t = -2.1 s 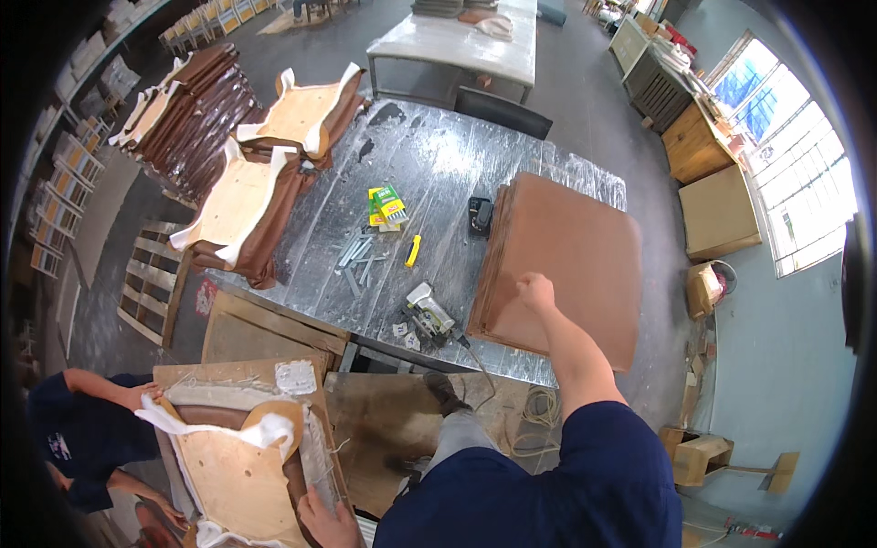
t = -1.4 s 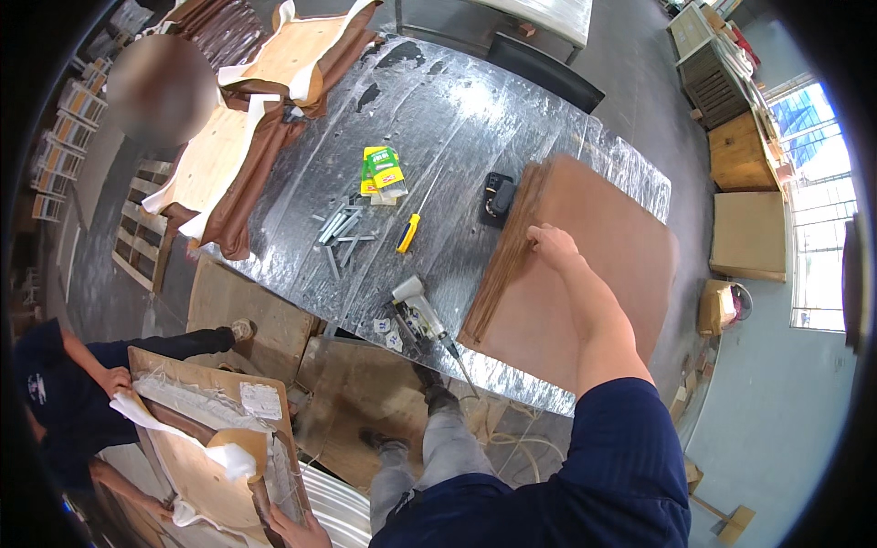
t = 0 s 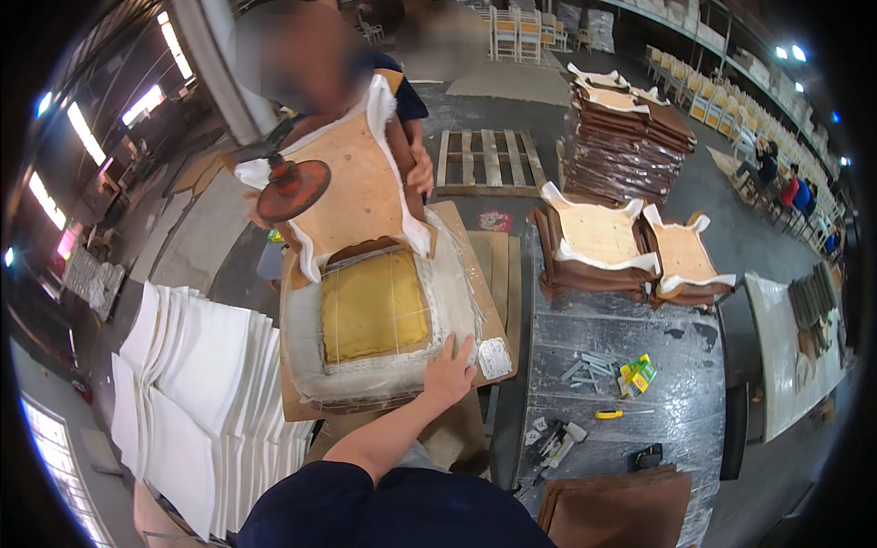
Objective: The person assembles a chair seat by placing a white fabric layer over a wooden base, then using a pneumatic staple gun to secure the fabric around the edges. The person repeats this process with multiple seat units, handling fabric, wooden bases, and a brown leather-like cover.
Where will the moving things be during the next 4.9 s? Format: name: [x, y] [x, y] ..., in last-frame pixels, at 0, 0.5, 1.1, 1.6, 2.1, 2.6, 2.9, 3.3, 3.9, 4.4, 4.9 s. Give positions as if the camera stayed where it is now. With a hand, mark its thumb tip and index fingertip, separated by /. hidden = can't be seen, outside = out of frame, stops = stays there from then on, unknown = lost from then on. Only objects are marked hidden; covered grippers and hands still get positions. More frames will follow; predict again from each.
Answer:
brown leather sheet with tan backing: hidden hidden [670, 518] [654, 455] [558, 411] [393, 439] [334, 427] [326, 422] [322, 372] [369, 315] [383, 323]
square seat mold with yellow center: [377, 308] [367, 306] [355, 308] [363, 308] [363, 309] [367, 308] [364, 307] [421, 301] stops
left hand: [476, 367]/[470, 333] [472, 369]/[470, 334] [443, 395]/[446, 361] [418, 412]/[420, 378] [371, 418]/[369, 391] [336, 407]/[332, 377] [331, 408]/[323, 374] [297, 423]/[316, 405] [221, 351]/[232, 351] [252, 249]/[262, 249] [294, 360]/[291, 361]
right hand: outside [643, 534]/[646, 537] [723, 521]/[724, 521] [738, 474]/[735, 477] [660, 415]/[667, 415] [419, 470]/[418, 464] [356, 451]/[353, 445] [338, 417]/[336, 405] [456, 290]/[458, 283] [392, 184]/[393, 181] [475, 270]/[490, 258]

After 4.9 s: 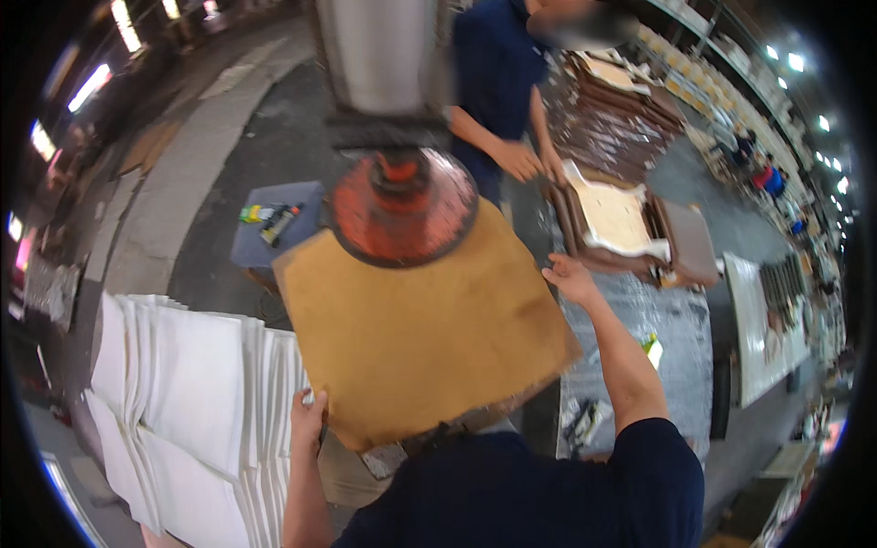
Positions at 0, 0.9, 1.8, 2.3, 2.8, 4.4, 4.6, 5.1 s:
brown leather sheet with tan backing: [425, 329] [423, 321] [400, 313] [417, 299] [428, 316] stops
plywood seat base with white padding: [199, 384] [199, 384] [199, 384] [181, 394] [184, 388] [107, 352] [113, 303] [121, 345]
left hand: [325, 390]/[314, 387] [341, 422]/[341, 416] [292, 449]/[289, 450] [219, 437]/[210, 423] [228, 429]/[215, 406] [52, 369]/[57, 364] [43, 390]/[49, 376] [110, 416]/[119, 394]
right hand: [537, 271]/[545, 255] [554, 330]/[559, 330] [375, 453]/[362, 442] [379, 444]/[380, 432] [384, 445]/[395, 439] [229, 472]/[220, 458] [163, 431]/[151, 403] [137, 413]/[138, 377]

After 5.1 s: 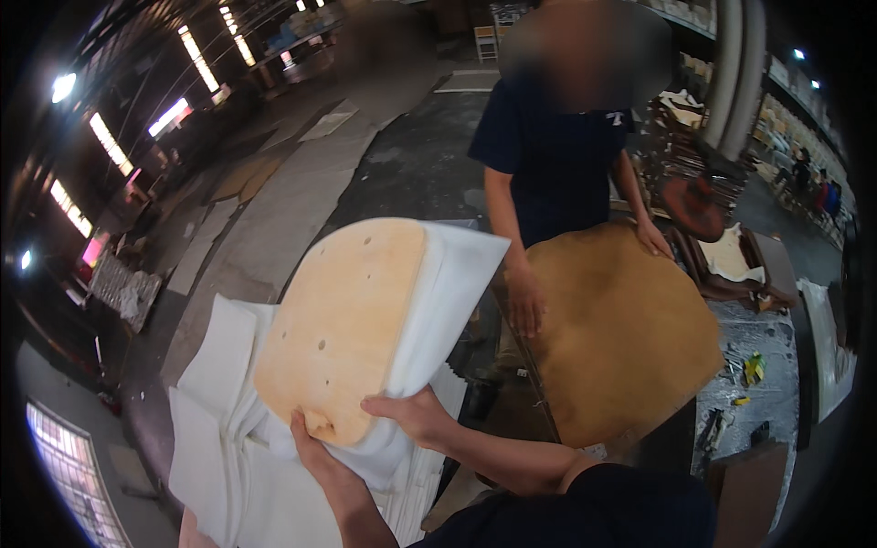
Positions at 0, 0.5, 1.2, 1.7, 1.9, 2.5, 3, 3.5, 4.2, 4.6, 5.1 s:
brown leather sheet with tan backing: [617, 333] [617, 333] [617, 333] [617, 333] [617, 333] [617, 333] [617, 333] [617, 333] [695, 303] [693, 299] [696, 295]
plywood seat base with white padding: [343, 326] [472, 295] [649, 313] [651, 301] [643, 304] [637, 314] [629, 318] [629, 323] stops
left hand: [293, 411]/[308, 387] [397, 446]/[419, 418] [534, 391]/[549, 363] [547, 401]/[562, 373] [536, 394]/[548, 371] [560, 394]/[548, 385] [564, 400]/[536, 394] [567, 406]/[548, 402] [540, 379]/[535, 385] [529, 380]/[524, 392] [529, 373]/[522, 383]
right hand: [364, 404]/[361, 365] [590, 375]/[540, 346] [717, 308]/[684, 310] [700, 313]/[688, 306] [692, 314]/[685, 301] [691, 324]/[685, 313] [685, 328]/[684, 304] [684, 332]/[681, 310] [691, 307]/[692, 308] [693, 314]/[697, 315] [694, 315]/[696, 312]

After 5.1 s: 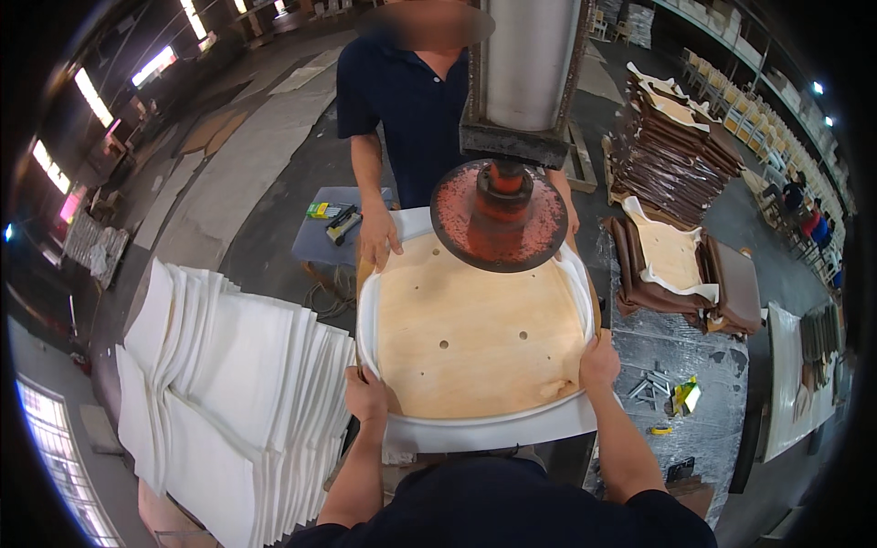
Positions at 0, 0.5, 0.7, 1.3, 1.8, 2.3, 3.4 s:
brown leather sheet with tan backing: [598, 312] [592, 311] [593, 312] [595, 328] [598, 327] [594, 333] [578, 330]
left hand: [366, 364]/[360, 372] [359, 361]/[356, 367] [356, 357]/[354, 363] [358, 353]/[353, 362] [362, 358]/[363, 372] [358, 354]/[358, 366] [354, 337]/[350, 352]
right hand: [594, 335]/[601, 331] [589, 341]/[596, 334] [590, 341]/[597, 334] [586, 348]/[595, 348] [590, 346]/[594, 353] [585, 347]/[590, 350] [588, 339]/[594, 340]

